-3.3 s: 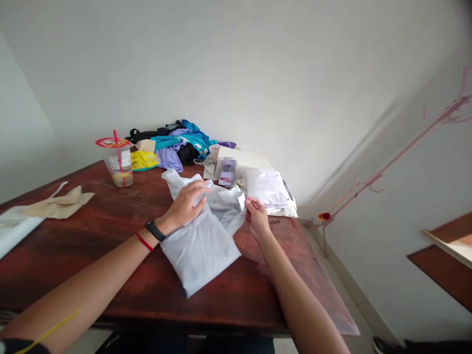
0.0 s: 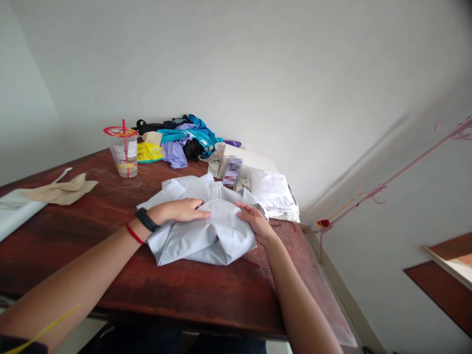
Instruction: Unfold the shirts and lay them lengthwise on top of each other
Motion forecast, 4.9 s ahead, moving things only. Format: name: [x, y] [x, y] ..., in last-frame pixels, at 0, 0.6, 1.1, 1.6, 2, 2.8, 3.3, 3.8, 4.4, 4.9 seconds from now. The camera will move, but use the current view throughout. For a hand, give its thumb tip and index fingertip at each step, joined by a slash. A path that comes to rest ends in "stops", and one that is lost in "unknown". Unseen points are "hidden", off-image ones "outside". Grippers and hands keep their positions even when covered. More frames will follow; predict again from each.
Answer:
pale grey short-sleeved shirt: [206, 224] [210, 227] [209, 238] [204, 232] [207, 228] [213, 244] [213, 242] [209, 246] [210, 250] [203, 260]
left hand: [212, 215]/[206, 212] [221, 219]/[226, 210] [227, 238]/[236, 231] [222, 283]/[247, 257] [225, 280]/[247, 260] [229, 246]/[238, 232] [232, 215]/[234, 215] [232, 221]/[227, 225] [224, 252]/[233, 255] unknown
right hand: [236, 215]/[233, 204] [236, 206]/[222, 210] [233, 210]/[217, 226] unknown

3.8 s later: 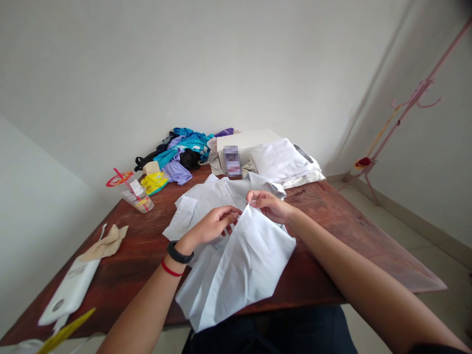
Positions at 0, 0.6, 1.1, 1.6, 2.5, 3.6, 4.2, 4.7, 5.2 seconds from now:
pale grey short-sleeved shirt: [231, 246] [233, 250] [234, 259] [243, 258] [247, 257] [248, 265] stops
left hand: [242, 214]/[243, 218] [246, 247]/[258, 245] unknown
right hand: [251, 207]/[250, 204] [253, 205]/[250, 204] [238, 215]/[238, 224] [237, 222]/[237, 226] [236, 223]/[237, 227] [234, 218]/[252, 225] [232, 223]/[249, 228] [232, 223]/[248, 229] [243, 203]/[241, 205]

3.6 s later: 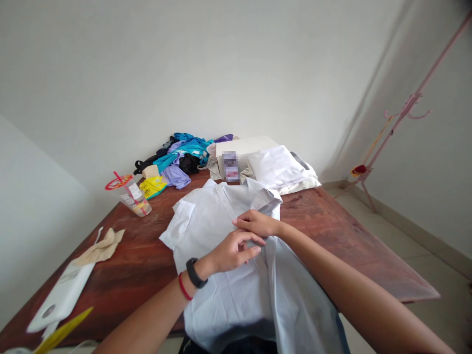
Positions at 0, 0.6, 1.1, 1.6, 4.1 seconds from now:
left hand: [262, 250]/[266, 248] [262, 257]/[268, 253] [262, 256]/[268, 253] [263, 257]/[270, 254] [221, 224]/[228, 221]
right hand: [231, 223]/[249, 231] [228, 228]/[245, 233] [229, 228]/[244, 235] [240, 208]/[238, 210] [242, 197]/[238, 206]

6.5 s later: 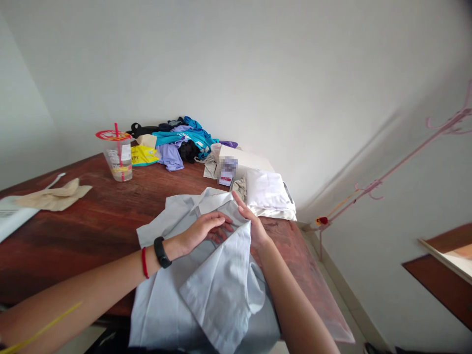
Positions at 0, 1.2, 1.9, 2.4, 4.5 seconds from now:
pale grey short-sleeved shirt: [204, 268] [227, 276] [242, 287] [232, 286] [137, 262]
left hand: [227, 219]/[231, 224] [187, 205]/[187, 197] [215, 239]/[212, 227] [210, 270]/[219, 246] [188, 184]/[182, 166]
right hand: [239, 205]/[233, 192] [252, 201]/[251, 185] [249, 200]/[250, 184] [250, 200]/[251, 184] [214, 231]/[209, 232]

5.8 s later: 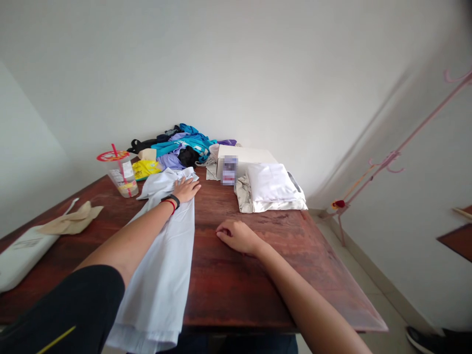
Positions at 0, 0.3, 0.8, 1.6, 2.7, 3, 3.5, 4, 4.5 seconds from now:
right hand: [220, 234]/[216, 236] [220, 235]/[216, 236] [219, 235]/[216, 236] [220, 235]/[216, 236] [271, 198]/[274, 192] [273, 196]/[274, 190] [264, 197]/[264, 199] [269, 194]/[270, 198] [271, 192]/[272, 196]

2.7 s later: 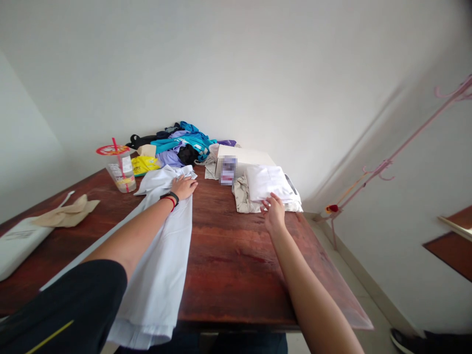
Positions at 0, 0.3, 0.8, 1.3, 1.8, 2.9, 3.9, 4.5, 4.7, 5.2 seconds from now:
white shirt with grey collar lining: [267, 183] [267, 182] [267, 183] [268, 183] [267, 183] [268, 187] [269, 185] [268, 187] [257, 188] [226, 212]
right hand: [268, 199]/[271, 194] [270, 197]/[271, 191] [261, 198]/[261, 200] [266, 196]/[267, 199] [269, 194]/[269, 197] [265, 194]/[264, 197] [270, 195]/[274, 194] [272, 194]/[275, 193] [266, 194]/[266, 192] [212, 238]/[217, 238]

